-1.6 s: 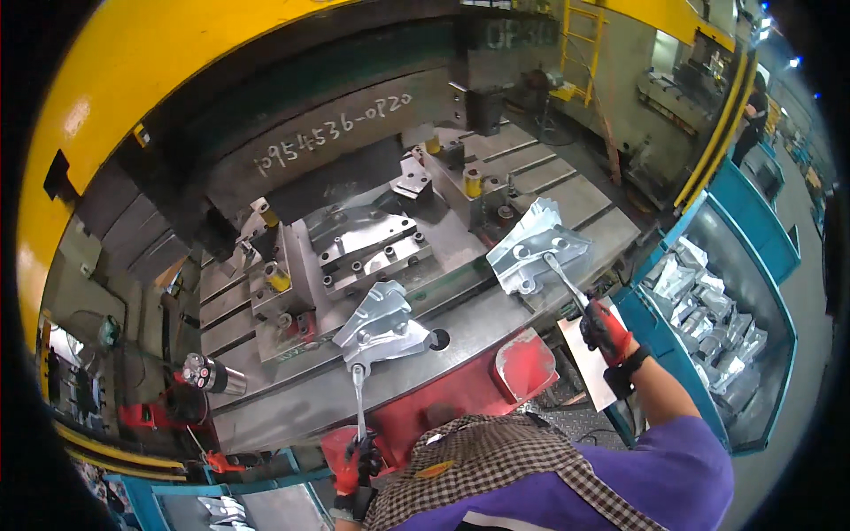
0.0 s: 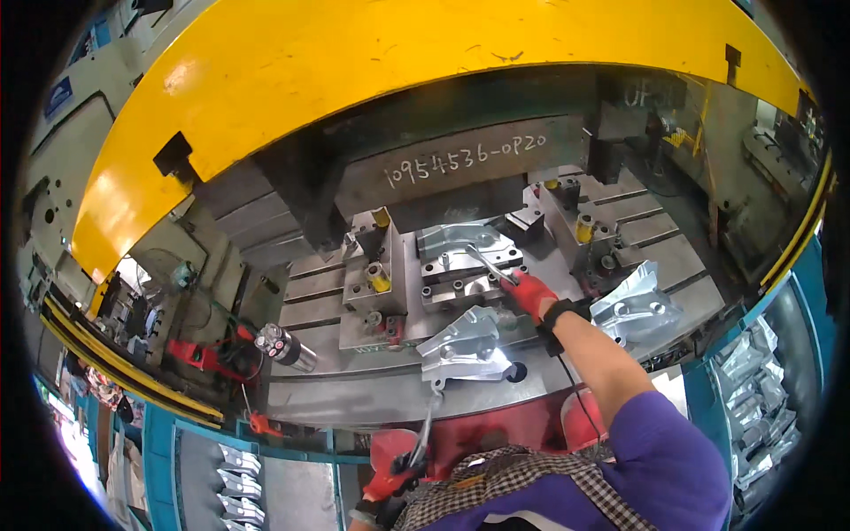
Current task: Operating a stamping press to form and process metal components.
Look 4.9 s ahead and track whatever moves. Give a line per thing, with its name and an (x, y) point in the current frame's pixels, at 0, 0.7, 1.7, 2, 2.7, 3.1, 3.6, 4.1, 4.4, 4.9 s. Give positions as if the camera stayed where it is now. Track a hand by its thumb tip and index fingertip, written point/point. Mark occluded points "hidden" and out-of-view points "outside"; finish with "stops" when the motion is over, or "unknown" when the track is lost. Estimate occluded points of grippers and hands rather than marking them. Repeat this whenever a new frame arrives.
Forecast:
metal pickup wand: (424, 435) (434, 480) (434, 480) (426, 414) (448, 278) (443, 394) (418, 419) (417, 418) (422, 418) (427, 477)
metal pickup wand: (494, 268) (556, 454) (565, 455) (578, 411) (584, 402) (586, 395) (649, 360) (517, 297) (493, 265) (571, 405)
stamped sheet metal bracket: (458, 243) (460, 245) (460, 245) (460, 245) (457, 241) (462, 342) (468, 349) stops
stamped sheet metal bracket: (635, 308) (635, 308) (635, 308) (635, 308) (635, 308) (635, 308) (635, 311) (486, 249) (471, 238) (464, 248)
left hand: (415, 468)/(416, 456) (413, 497)/(417, 473) (416, 499)/(416, 473) (406, 450)/(412, 432) (434, 308)/(451, 312) (432, 425)/(450, 429) (404, 446)/(420, 444) (405, 448)/(417, 441) (408, 450)/(420, 442) (403, 505)/(409, 483)
right hand: (502, 281)/(508, 282) (580, 469)/(576, 447) (579, 469)/(582, 444) (586, 436)/(582, 424) (593, 423)/(582, 419) (599, 420)/(583, 417) (661, 375)/(652, 390) (542, 313)/(527, 319) (505, 272)/(496, 284) (582, 420)/(573, 404)

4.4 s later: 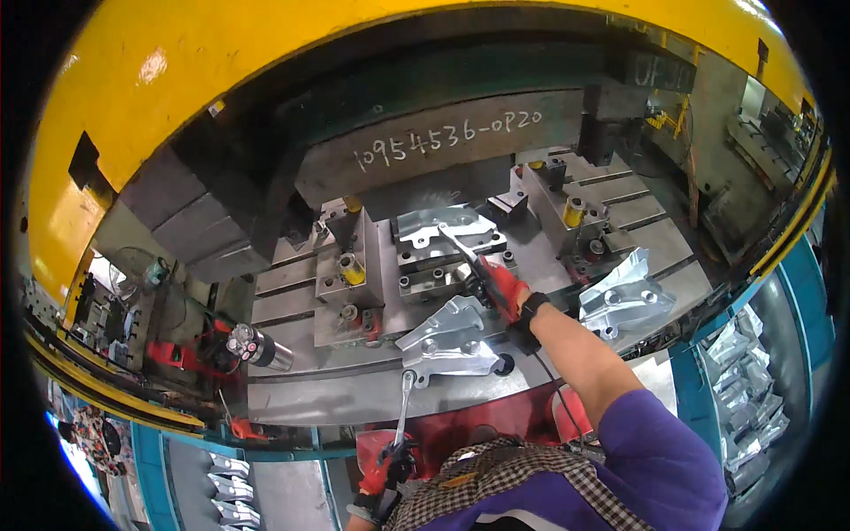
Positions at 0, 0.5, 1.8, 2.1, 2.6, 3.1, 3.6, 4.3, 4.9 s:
metal pickup wand: (402, 417) (414, 478) (413, 482) (402, 458) (417, 266) (416, 354) (404, 396) (402, 412) (399, 424)
metal pickup wand: (466, 251) (557, 396) (552, 444) (575, 420) (573, 396) (575, 393) (629, 342) (504, 279) (479, 274)
stamped sheet metal bracket: (442, 224) (436, 238) (436, 238) (436, 238) (434, 229) (440, 294) (445, 341) stops
stamped sheet metal bracket: (623, 297) (623, 297) (623, 297) (623, 297) (623, 297) (623, 297) (620, 298) (469, 233) (434, 227)
left hand: (392, 451)/(403, 441) (394, 508)/(397, 485) (402, 499)/(402, 475) (381, 483)/(387, 466) (416, 279)/(426, 280) (399, 389)/(418, 387) (399, 435)/(407, 429) (393, 448)/(402, 442) (395, 463)/(398, 446)
right hand: (479, 258)/(470, 270) (571, 411)/(559, 395) (571, 456)/(569, 433) (585, 438)/(579, 423) (589, 417)/(575, 415) (591, 415)/(577, 414) (642, 366)/(628, 370) (530, 297)/(518, 297) (498, 305)/(503, 294)

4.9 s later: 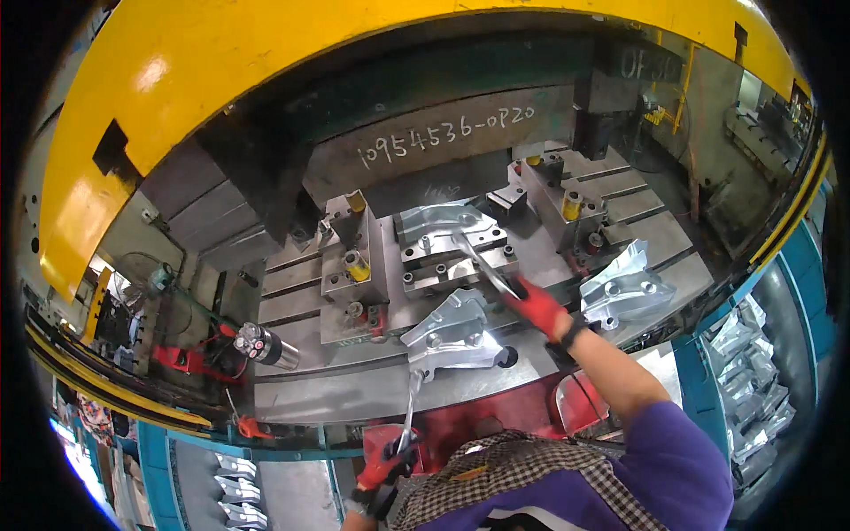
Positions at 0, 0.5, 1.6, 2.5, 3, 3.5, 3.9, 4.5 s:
metal pickup wand: (408, 418) (424, 477) (424, 477) (420, 256) (431, 383) (415, 409) (412, 411) (408, 413)
metal pickup wand: (486, 268) (561, 440) (563, 439) (567, 391) (577, 383) (643, 335) (539, 288) (464, 254)
stamped sheet metal bracket: (441, 223) (437, 221) hidden (429, 224) (448, 323) (453, 336) stops
stamped sheet metal bracket: (624, 288) (624, 288) (624, 288) (624, 288) (624, 288) (625, 288) (497, 236) (439, 226)
left hand: (403, 457)/(406, 441) (408, 495)/(408, 469) (412, 495)/(411, 467) (418, 281)/(420, 279) (422, 423)/(433, 416) (405, 441)/(418, 440) (401, 444)/(416, 440) (406, 448)/(415, 442)
right hand: (505, 299)/(510, 288) (580, 452)/(581, 426) (581, 449)/(579, 426) (585, 407)/(566, 409) (596, 399)/(575, 400) (655, 348)/(644, 360) (565, 304)/(549, 317) (471, 272)/(484, 269)

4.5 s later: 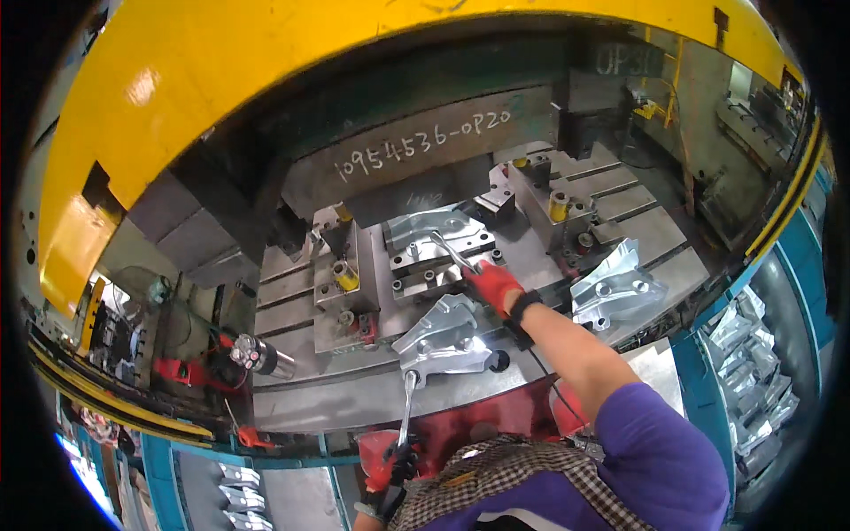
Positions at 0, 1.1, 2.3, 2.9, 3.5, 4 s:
metal pickup wand: (405, 417) hidden (405, 282) (414, 299) (391, 398) (404, 412)
metal pickup wand: (457, 258) (545, 441) (570, 392) (574, 391) (624, 343) (586, 323)
stamped sheet metal bracket: (432, 231) (432, 229) (432, 229) (431, 246) (444, 339) (444, 339)
stamped sheet metal bracket: (616, 288) (616, 288) (616, 288) (616, 288) (618, 289) (557, 264)
left hand: (403, 451)/(412, 445) (410, 457)/(411, 432) (393, 318)/(401, 314) (400, 327)/(416, 333) (389, 437)/(395, 431) (398, 444)/(406, 439)
right hand: (463, 276)/(477, 272) (569, 452)/(560, 433) (580, 407)/(568, 407) (590, 411)/(573, 404) (632, 360)/(621, 367) (606, 343)/(592, 352)

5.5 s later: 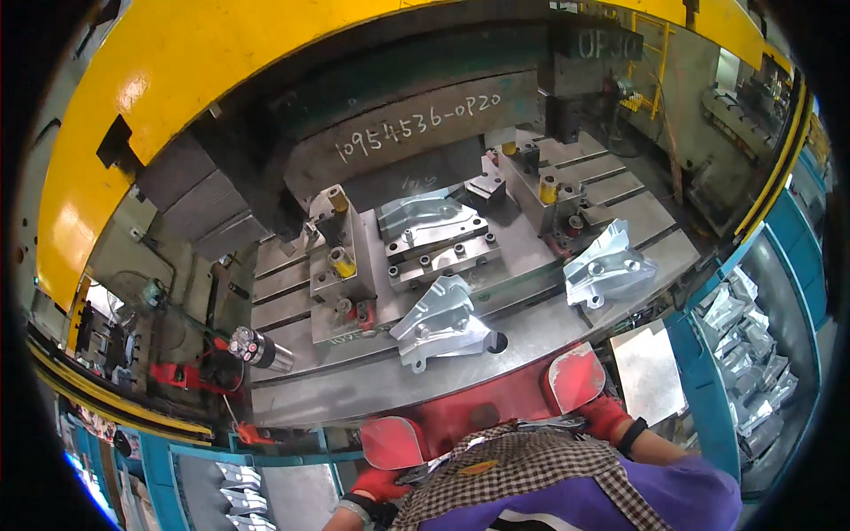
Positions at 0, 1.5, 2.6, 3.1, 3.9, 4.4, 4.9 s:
metal pickup wand: (420, 471) (401, 270) (405, 384) (408, 401) (400, 408) (416, 476) (423, 470)
metal pickup wand: (555, 423) (562, 373) (585, 343) (615, 310) (447, 246) (557, 421) (550, 424)
stamped sheet metal bracket: (424, 212) (424, 212) (441, 321) stops
stamped sheet metal bracket: (608, 267) (608, 267) (608, 267) (585, 262) (420, 223) (426, 216) (426, 216)
left hand: (411, 488)/(412, 463) (389, 304)/(398, 304) (400, 421)/(411, 415) (405, 437)/(415, 429) (395, 444)/(401, 433) (402, 497)/(400, 473) (405, 489)/(408, 465)
right hand: (578, 431)/(571, 407) (572, 393)/(563, 387) (604, 360)/(588, 360) (636, 326)/(626, 336) (452, 255)/(463, 260) (582, 433)/(572, 411) (576, 436)/(567, 411)

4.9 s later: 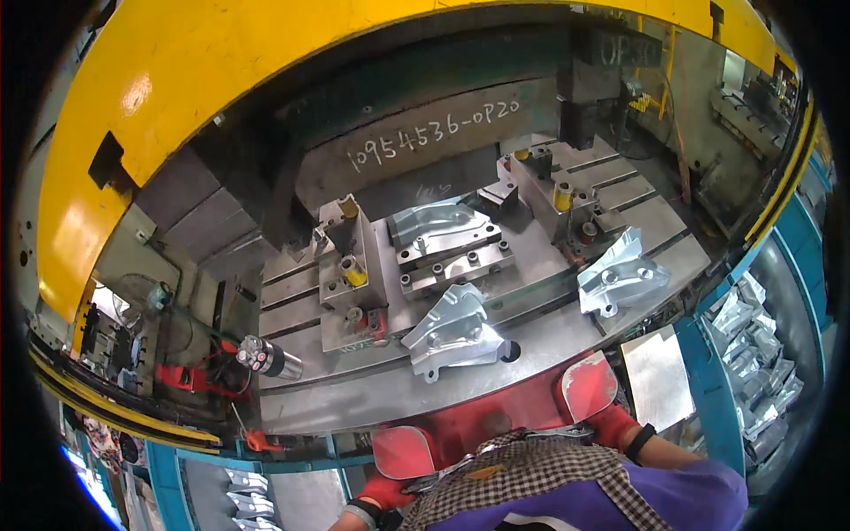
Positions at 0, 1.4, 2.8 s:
metal pickup wand: (433, 477) (419, 260) (423, 415)
metal pickup wand: (560, 431) (576, 380) (643, 324)
stamped sheet metal bracket: (437, 223) (429, 223) (453, 332)
left hand: (415, 495)/(418, 472) (407, 288)/(412, 285) (416, 448)/(427, 440)
right hand: (587, 443)/(578, 418) (589, 397)/(577, 394) (655, 336)/(645, 349)

